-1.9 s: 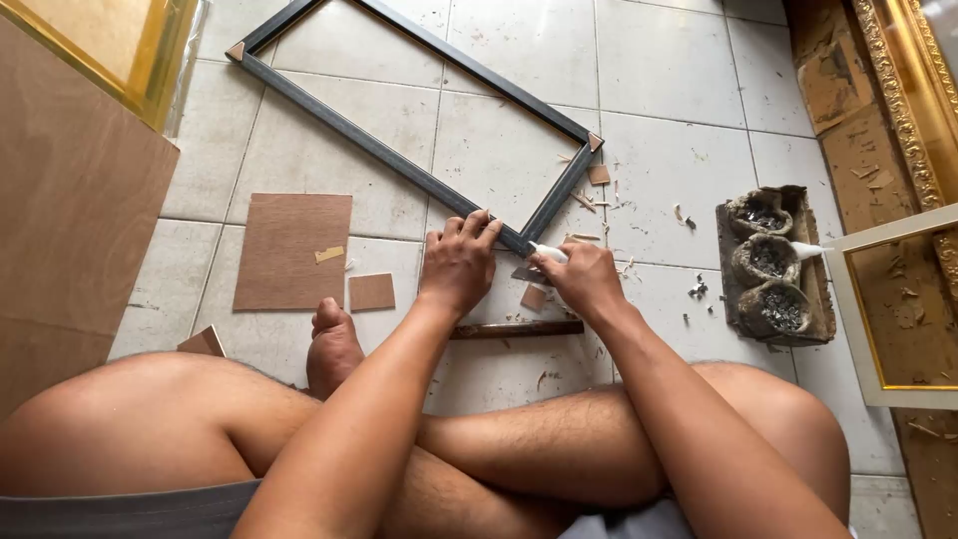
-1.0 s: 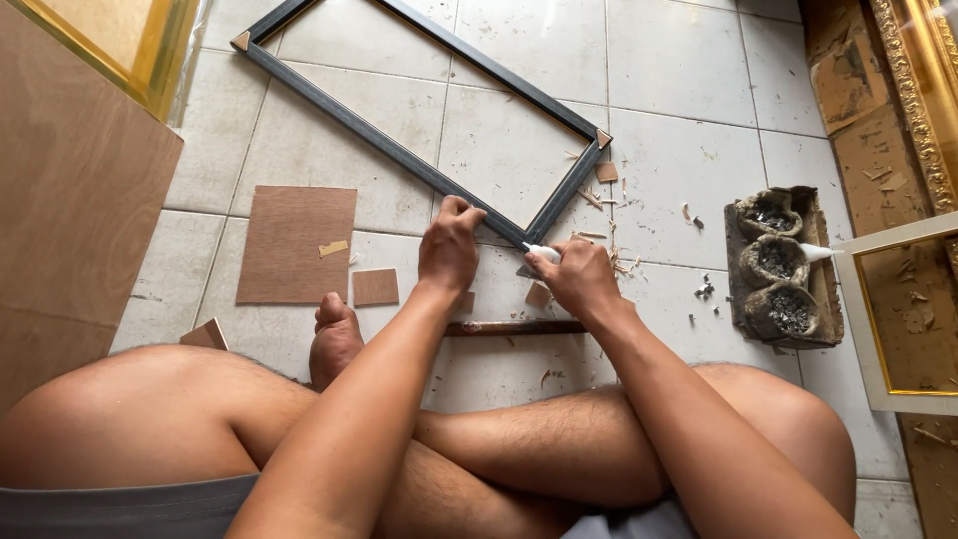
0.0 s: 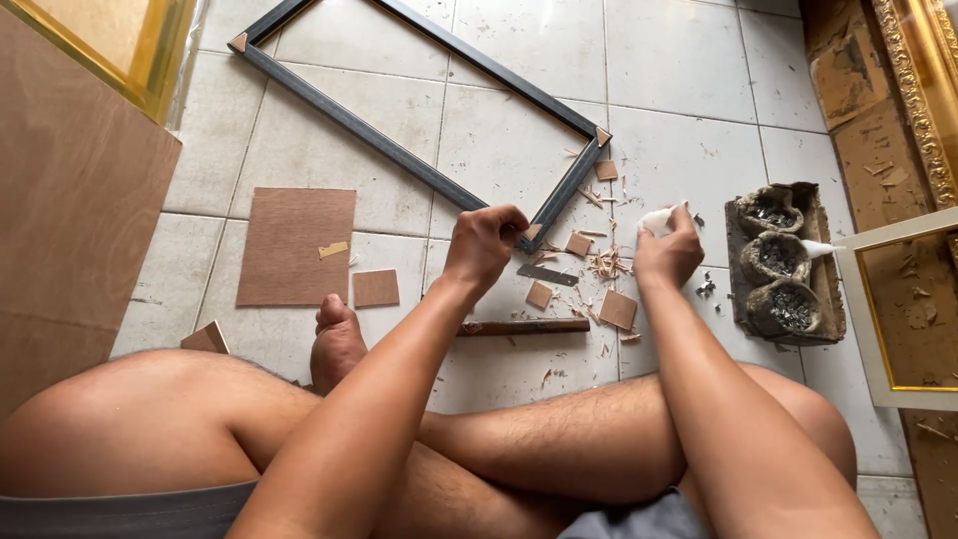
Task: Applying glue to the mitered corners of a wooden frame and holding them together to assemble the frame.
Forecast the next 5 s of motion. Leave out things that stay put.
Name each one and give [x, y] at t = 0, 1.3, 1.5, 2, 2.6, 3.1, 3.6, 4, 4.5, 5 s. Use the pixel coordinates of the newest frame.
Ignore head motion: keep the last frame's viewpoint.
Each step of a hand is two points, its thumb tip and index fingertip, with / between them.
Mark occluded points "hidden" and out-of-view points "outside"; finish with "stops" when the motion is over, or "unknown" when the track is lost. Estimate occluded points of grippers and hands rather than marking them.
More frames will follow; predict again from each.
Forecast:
flat metal cutter blade: [548, 274] [548, 274] [548, 274] [548, 274] [548, 274] [548, 274] [548, 274] [534, 279] [535, 273] [544, 233]
left hand: [516, 235]/[531, 228] [506, 249]/[518, 238] [508, 252]/[518, 242] [505, 247]/[518, 245] [502, 248]/[513, 248] [502, 260]/[527, 240] [507, 267]/[527, 239] [517, 245]/[495, 253] [502, 271]/[519, 239] [505, 271]/[526, 243]
right hand: [641, 235]/[660, 214] [528, 250]/[541, 221] [530, 249]/[541, 218] [534, 247]/[541, 219] [536, 247]/[531, 237] [560, 247]/[543, 226] [544, 274]/[536, 263] [538, 276]/[537, 261] [541, 291]/[550, 281] [552, 239]/[549, 230]

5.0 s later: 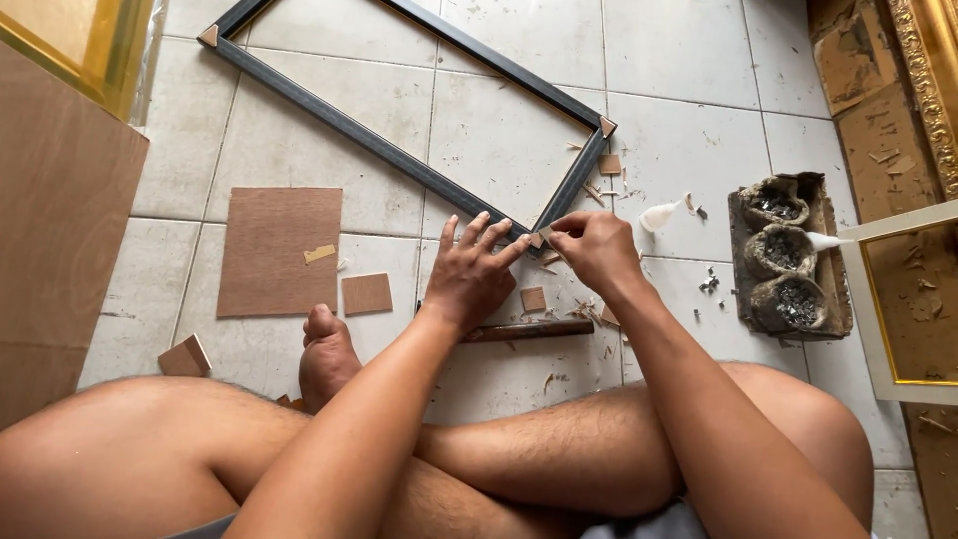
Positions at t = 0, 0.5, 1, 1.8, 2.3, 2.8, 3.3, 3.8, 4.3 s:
thin liner frame with dark back and corner braces: [407, 84] [405, 84] [405, 86] [399, 87] [398, 86] [394, 87] [387, 98] stops
flat metal cutter blade: [548, 234] [543, 235] [543, 234] hidden hidden hidden [571, 253] [562, 242] hidden
left hand: [504, 272]/[527, 242] [505, 272]/[527, 243] [507, 276]/[528, 242] [506, 275]/[527, 244] [507, 275]/[526, 243] [505, 276]/[526, 244] [537, 249]/[529, 242] [495, 180]/[503, 219] [505, 219]/[504, 217]
right hand: [554, 237]/[550, 227] [547, 240]/[541, 230] [552, 240]/[542, 226] [546, 244]/[534, 237] [544, 244]/[534, 237] [544, 249]/[533, 247] [581, 247]/[580, 237] [566, 235]/[560, 224] [525, 257]/[528, 227]

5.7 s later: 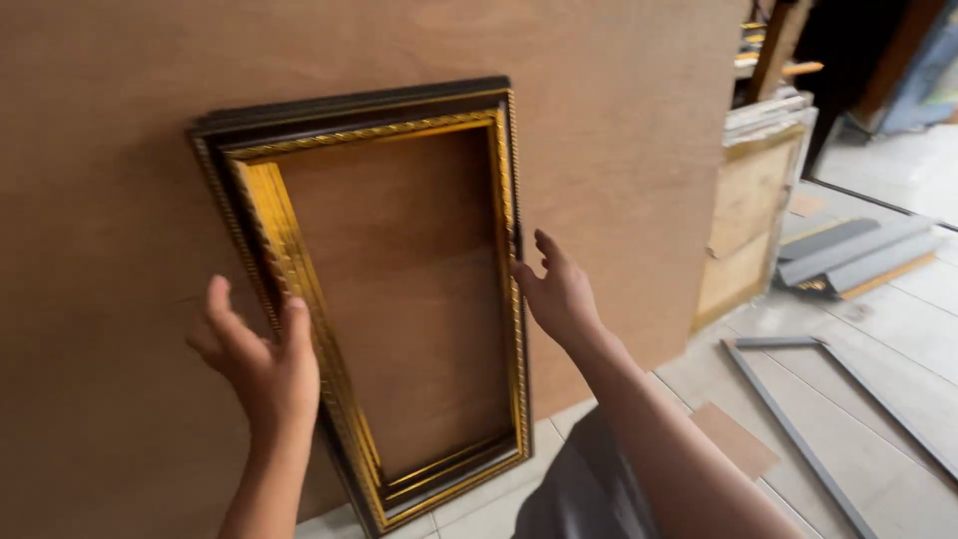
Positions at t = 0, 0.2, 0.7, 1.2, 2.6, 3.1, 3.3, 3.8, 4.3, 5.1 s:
thin liner frame with dark back and corner braces: hidden hidden hidden [942, 478] outside outside [949, 419] [893, 417] [921, 410] outside
ornate black and gold frame: [386, 307] [382, 319] [798, 199] outside [886, 401] [884, 428] [882, 428] [882, 411] [919, 414] outside
left hand: [290, 308]/[219, 282] [299, 323]/[236, 290] [633, 212]/[639, 165] [881, 315]/[884, 320] [807, 376]/[812, 390] [812, 405]/[815, 416] [813, 403]/[816, 414] [827, 382]/[826, 405] [826, 346]/[880, 384] [878, 438]/[836, 442]
right hand: [517, 264]/[540, 232] [515, 276]/[520, 249] [923, 212]/[934, 226] outside outside outside/[955, 436] [940, 410]/[913, 423] [836, 406]/[830, 422] [849, 410]/[879, 422] outside

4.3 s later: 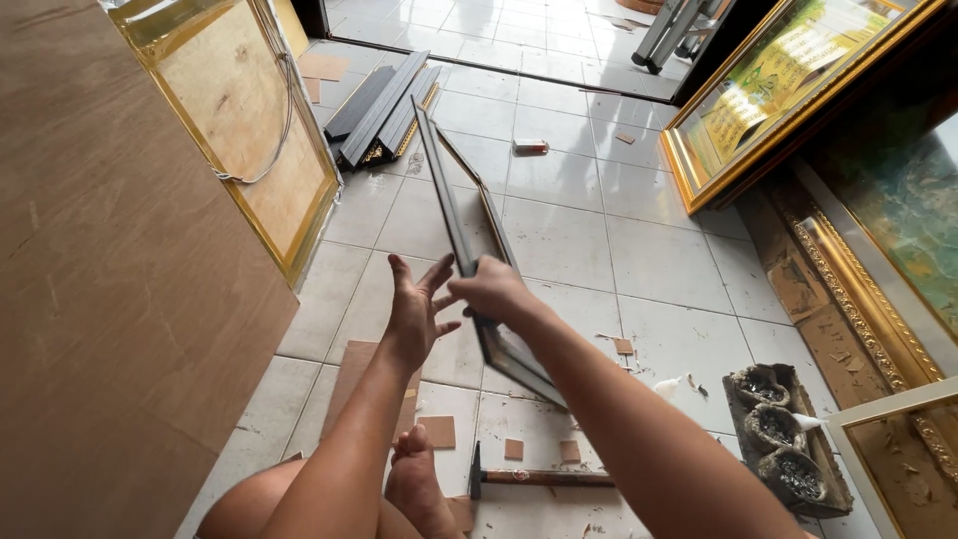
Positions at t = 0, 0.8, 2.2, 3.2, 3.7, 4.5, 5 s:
thin liner frame with dark back and corner braces: [484, 255] [537, 274] outside [428, 35] outside [222, 50] [220, 41]
ornate black and gold frame: [484, 262] [548, 281] outside [430, 12] outside [211, 47] [211, 38]
left hand: [388, 251]/[449, 252] [472, 301]/[452, 315] outside [345, 84]/[328, 66] [257, 140]/[243, 135] [244, 147]/[218, 140] [254, 150]/[262, 157]
right hand: [442, 294]/[466, 282] [626, 314]/[594, 316] [677, 169]/[666, 161] [526, 105]/[540, 113] [302, 20]/[328, 49] [317, 31]/[320, 64] [359, 25]/[346, 63]

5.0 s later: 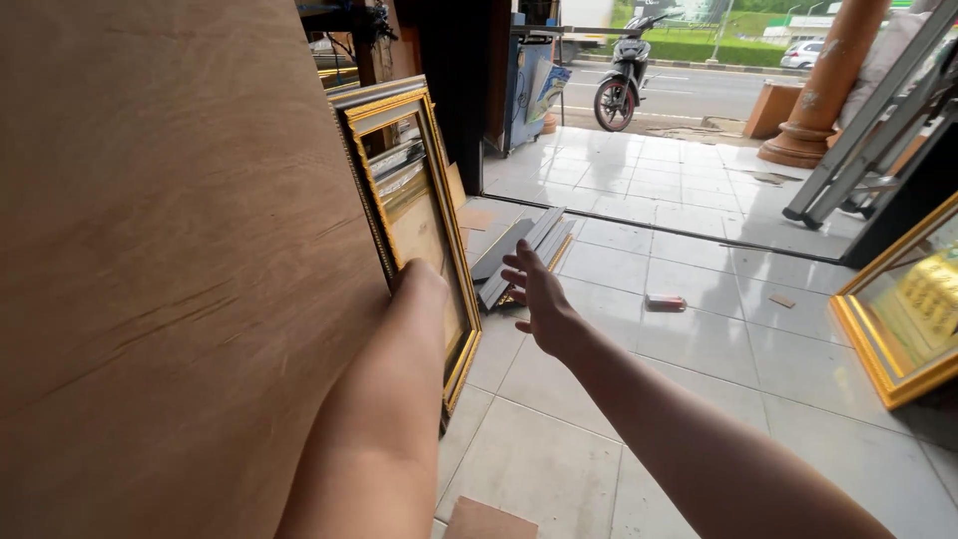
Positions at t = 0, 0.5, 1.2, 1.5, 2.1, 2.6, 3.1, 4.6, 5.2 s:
thin liner frame with dark back and corner braces: [416, 240] [407, 229] hidden hidden hidden hidden [539, 381] stops
ornate black and gold frame: [412, 243] [402, 232] hidden hidden hidden hidden [543, 390] stops
cream and gold liner frame with dark back: hidden hidden hidden hidden hidden outside [666, 441] [678, 479] [678, 479]
left hand: [418, 311]/[422, 315] [472, 298]/[474, 322] outside unknown
right hand: [522, 243]/[505, 260] [578, 314]/[557, 327] outside unknown

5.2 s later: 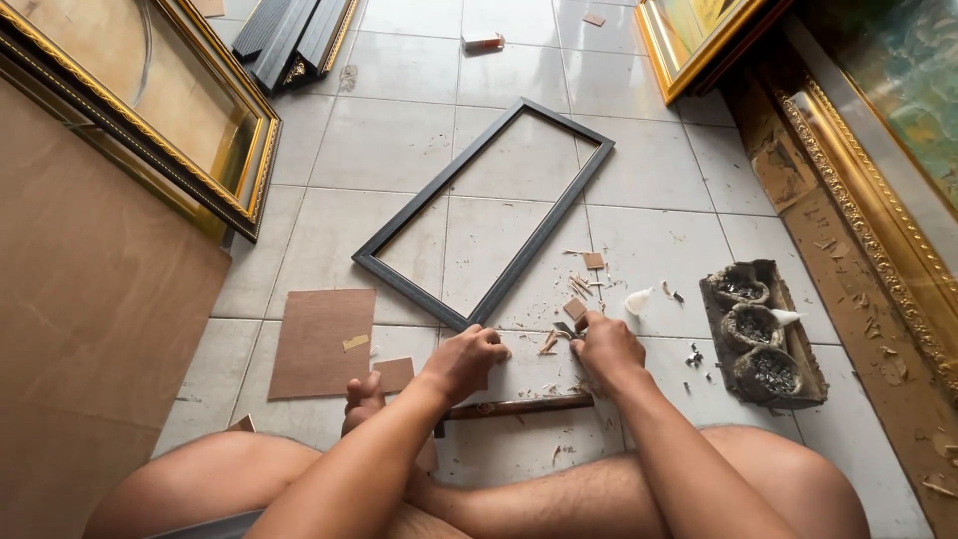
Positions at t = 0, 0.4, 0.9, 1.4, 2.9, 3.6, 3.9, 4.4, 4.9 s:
flat metal cutter blade: [566, 331] [554, 306] [539, 311] [534, 311] [537, 349] [528, 328] [517, 331] stops
left hand: [487, 370]/[499, 362] [501, 364]/[497, 362] [501, 355]/[500, 355] [487, 356]/[494, 360] [497, 353]/[503, 346] stops
right hand: [576, 345]/[580, 334] [552, 317]/[553, 323] [533, 324]/[537, 326] [532, 321]/[539, 323] [540, 356]/[544, 358] [527, 338]/[531, 342] [516, 340]/[522, 344] stops

